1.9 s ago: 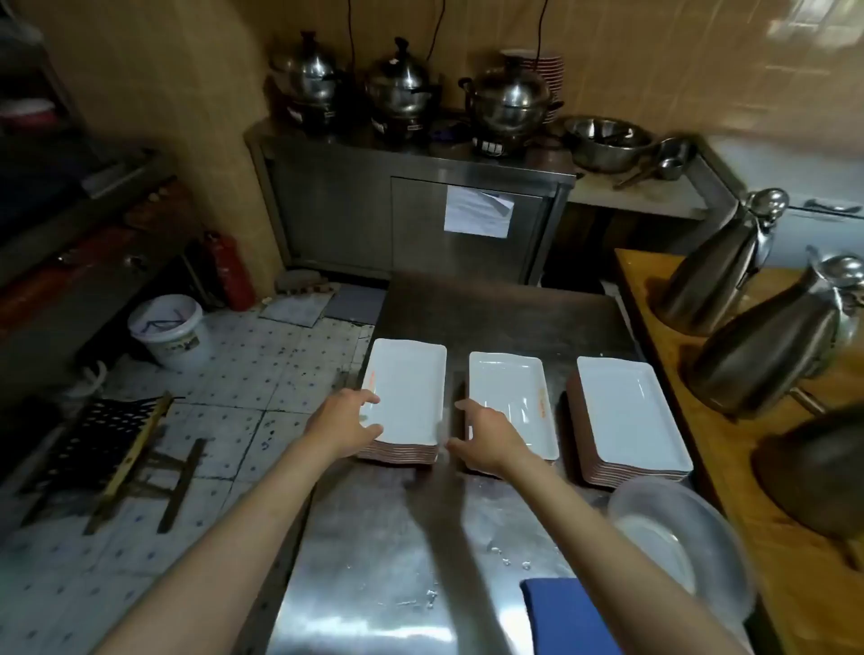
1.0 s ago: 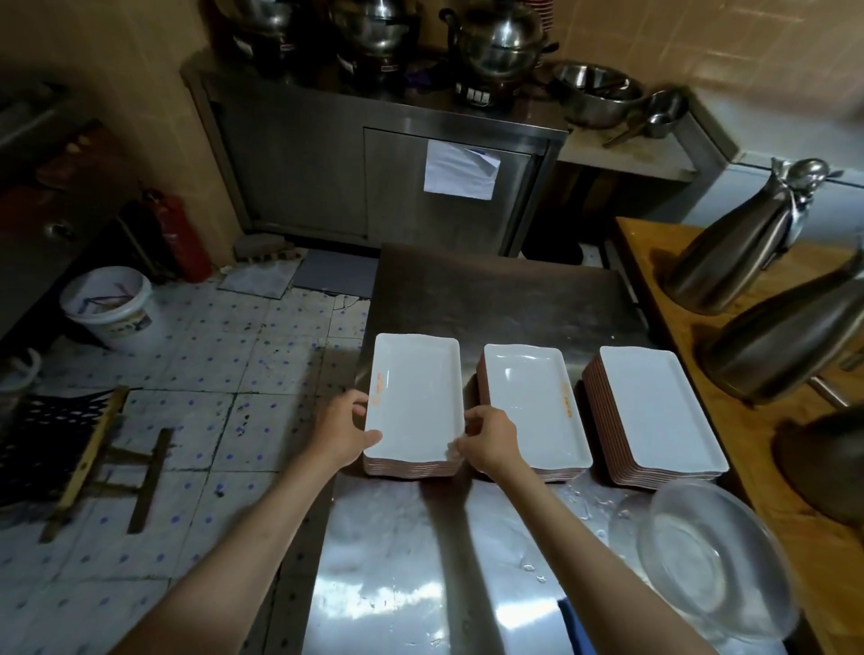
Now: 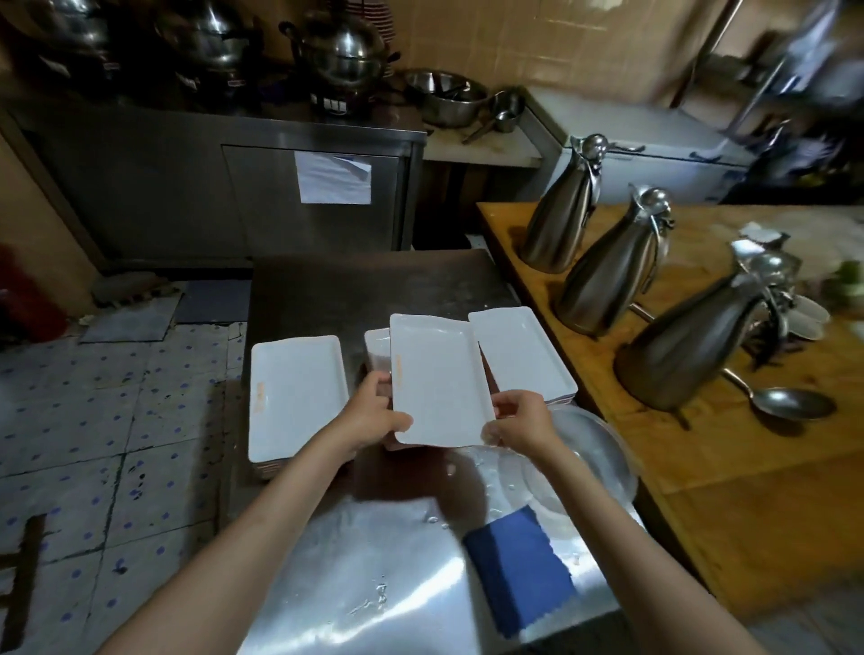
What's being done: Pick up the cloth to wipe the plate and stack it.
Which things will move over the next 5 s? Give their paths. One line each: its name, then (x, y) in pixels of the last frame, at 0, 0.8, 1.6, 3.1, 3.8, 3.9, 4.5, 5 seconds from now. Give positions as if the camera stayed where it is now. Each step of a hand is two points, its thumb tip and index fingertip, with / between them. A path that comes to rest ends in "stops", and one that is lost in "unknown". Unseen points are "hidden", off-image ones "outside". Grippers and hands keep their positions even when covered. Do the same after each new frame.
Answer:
white rectangular plate: (440, 381) (541, 393) (551, 389) (484, 393) (533, 388) (537, 392) (535, 386) (537, 384)
blue cloth: (518, 569) (518, 569) (518, 569) (511, 542) (587, 376) (580, 370) (535, 405) (544, 435)
left hand: (409, 423)/(395, 382) (518, 444)/(495, 399) (516, 434)/(512, 387) (471, 447)/(464, 406) (509, 446)/(508, 401) (512, 445)/(508, 402) (517, 437)/(506, 397) (521, 433)/(508, 393)
right hand: (485, 446)/(481, 417) (594, 438)/(582, 425) (601, 469)/(595, 441) (545, 536)/(547, 534) (628, 376)/(615, 361) (619, 369)/(605, 354) (564, 414)/(552, 415) (575, 428)/(561, 429)

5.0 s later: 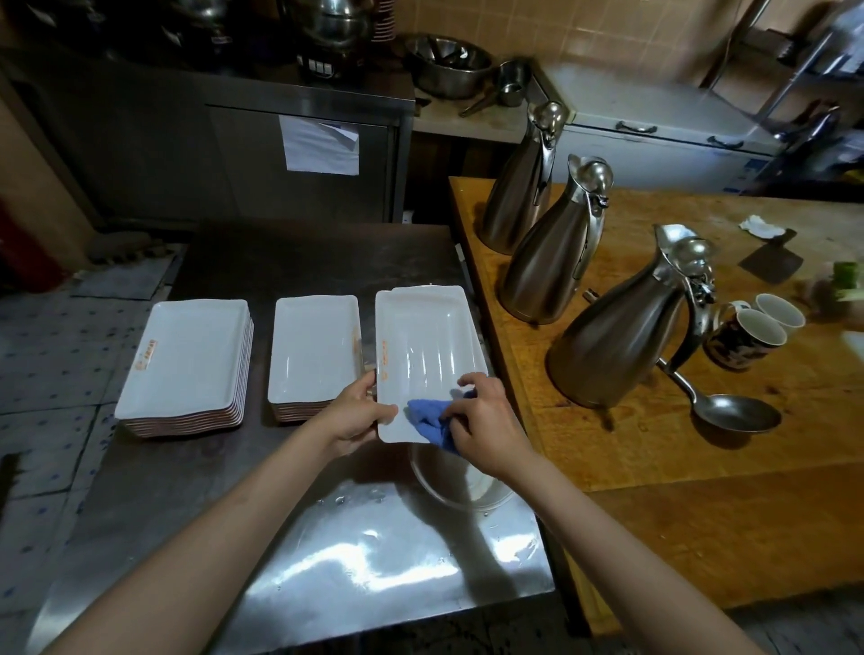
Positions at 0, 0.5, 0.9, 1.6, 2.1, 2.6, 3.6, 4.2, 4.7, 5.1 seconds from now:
white rectangular plate: (427, 365) (421, 358) (428, 363) (436, 367) (436, 366) (429, 360) (413, 359) (402, 350) stops
blue cloth: (435, 420) (442, 406) (450, 361) (449, 322) (445, 312) (407, 354) (427, 405) (424, 399) (440, 387) (423, 390)
left hand: (398, 414)/(399, 372) (394, 412)/(396, 368) (400, 415)/(401, 371) (406, 412)/(412, 372) (408, 407)/(416, 368) (401, 408)/(409, 368) (384, 412)/(389, 373) (378, 406)/(382, 364) stops
right hand: (452, 414)/(442, 414) (463, 413)/(465, 403) (465, 364)/(470, 338) (469, 311)/(471, 300) (447, 319)/(458, 293) (422, 358)/(411, 347) (440, 414)/(429, 406) (413, 419)/(431, 387) (438, 404)/(442, 382) (419, 404)/(427, 356)

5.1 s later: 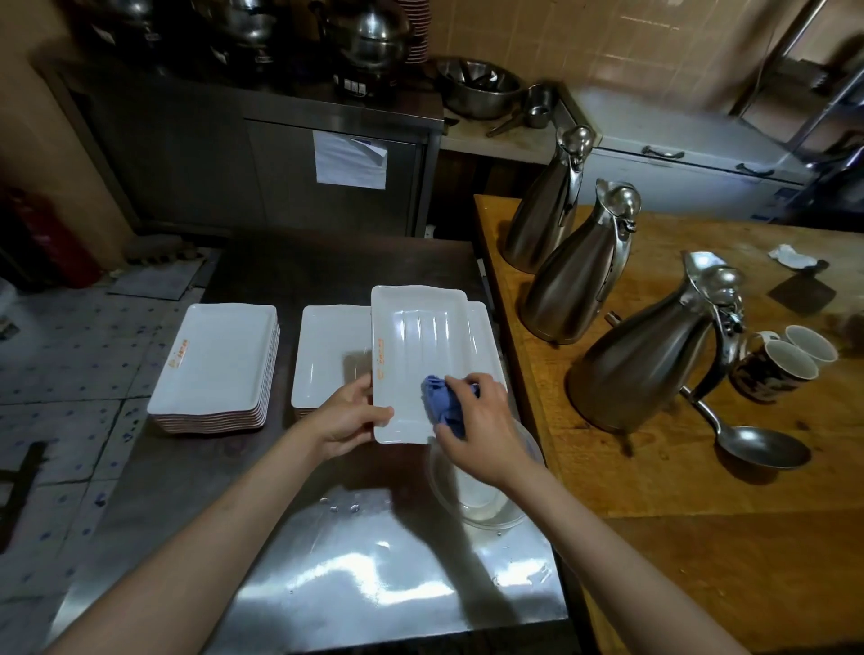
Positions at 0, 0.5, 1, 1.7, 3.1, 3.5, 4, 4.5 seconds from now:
white rectangular plate: (421, 365) (424, 363) (436, 369) (437, 375) (345, 411) (279, 482) (225, 523) (192, 521)
blue cloth: (444, 404) (444, 404) (458, 332) (418, 334) (352, 441) (323, 452) (298, 457) (268, 460)
left hand: (395, 415)/(398, 377) (393, 415)/(402, 376) (401, 417)/(412, 379) (407, 425)/(417, 382) (309, 477)/(316, 424) (237, 549)/(245, 486) (168, 604)/(186, 536) (143, 593)/(142, 538)
right hand: (439, 417)/(449, 370) (465, 428)/(455, 401) (469, 350)/(470, 329) (434, 342)/(428, 324) (378, 446)/(367, 431) (344, 450)/(336, 445) (320, 452)/(311, 445) (289, 453)/(279, 448)

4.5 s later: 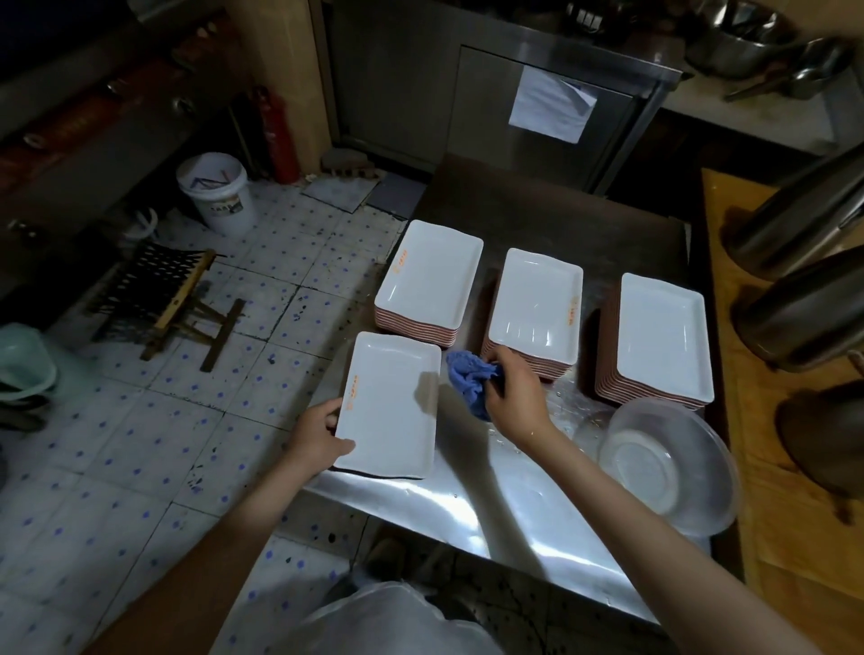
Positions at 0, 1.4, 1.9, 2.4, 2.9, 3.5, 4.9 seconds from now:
white rectangular plate: (429, 274) (429, 274) (428, 275) (423, 281) (419, 288) (460, 305) (631, 377)
blue cloth: (471, 380) (483, 332) (482, 328) (482, 329) (488, 327) (537, 337) (736, 418)
left hand: (351, 446)/(352, 403) (399, 288)/(385, 283) (389, 287)/(384, 282) (385, 302)/(380, 285) (388, 317)/(379, 300) (422, 330)/(416, 313) (600, 418)/(598, 381)
right hand: (489, 381)/(485, 373) (501, 328)/(495, 322) (499, 325)/(495, 320) (500, 326)/(495, 320) (505, 327)/(501, 322) (557, 341)/(552, 333) (757, 420)/(754, 409)

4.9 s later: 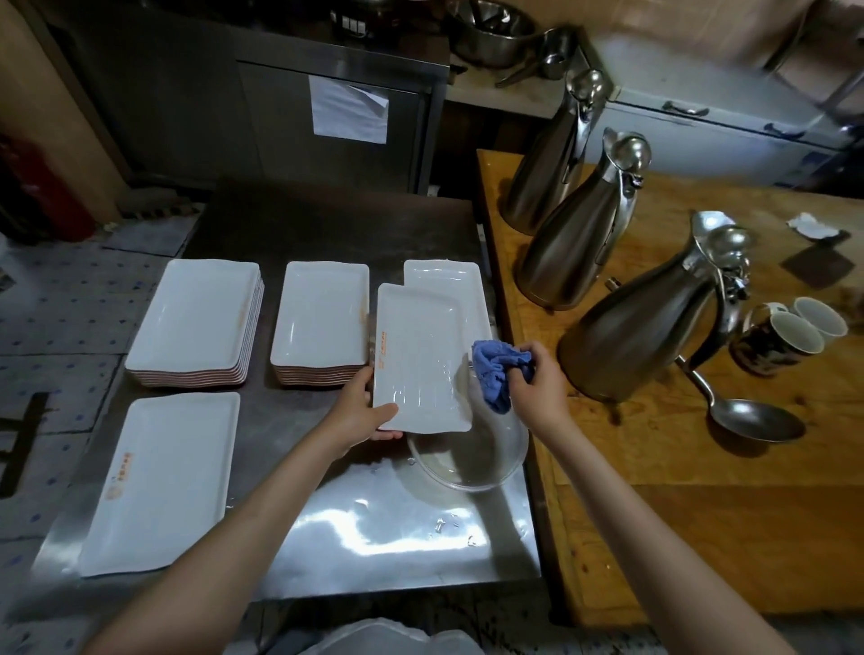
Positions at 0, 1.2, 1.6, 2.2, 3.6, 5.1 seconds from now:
white rectangular plate: (421, 358) (451, 349) (434, 352) (424, 343) (445, 353) (426, 339)
blue cloth: (498, 370) (502, 390) (492, 383) (445, 395) (474, 286) (400, 370)
left hand: (397, 407)/(391, 372) (403, 392)/(411, 367) (410, 400)/(403, 368) (399, 378)/(399, 358) (414, 400)/(410, 360) (399, 399)/(398, 352)
right hand: (514, 366)/(508, 358) (518, 387)/(511, 377) (508, 384)/(499, 375) (457, 411)/(455, 393) (490, 303)/(492, 277) (428, 369)/(405, 361)

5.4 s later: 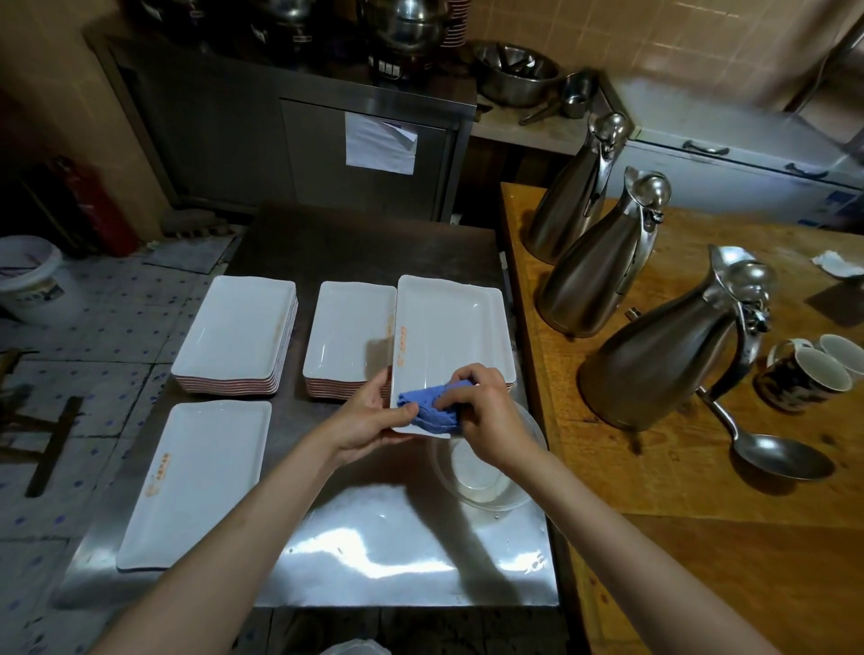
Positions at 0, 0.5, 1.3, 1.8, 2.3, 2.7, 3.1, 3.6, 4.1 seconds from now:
white rectangular plate: (444, 355) (433, 351) (420, 356) (347, 373) (241, 448) (201, 481) stops
blue cloth: (435, 406) (443, 399) (447, 400) (397, 388) (321, 415) (294, 424) (283, 425) (282, 420) (274, 415)
left hand: (419, 411)/(417, 368) (414, 410)/(409, 366) (395, 416)/(389, 373) (328, 435)/(318, 389) (214, 507)/(214, 460) (175, 543)/(175, 499) (160, 550)/(154, 509) (156, 537)/(141, 497) (155, 522)/(135, 488)
right hand: (454, 407)/(438, 407) (437, 409)/(465, 378) (453, 409)/(443, 385) (406, 407)/(395, 379) (334, 424)/(320, 405) (306, 432)/(292, 414) (292, 435)/(279, 413) (291, 428)/(282, 403) (287, 425)/(275, 402)

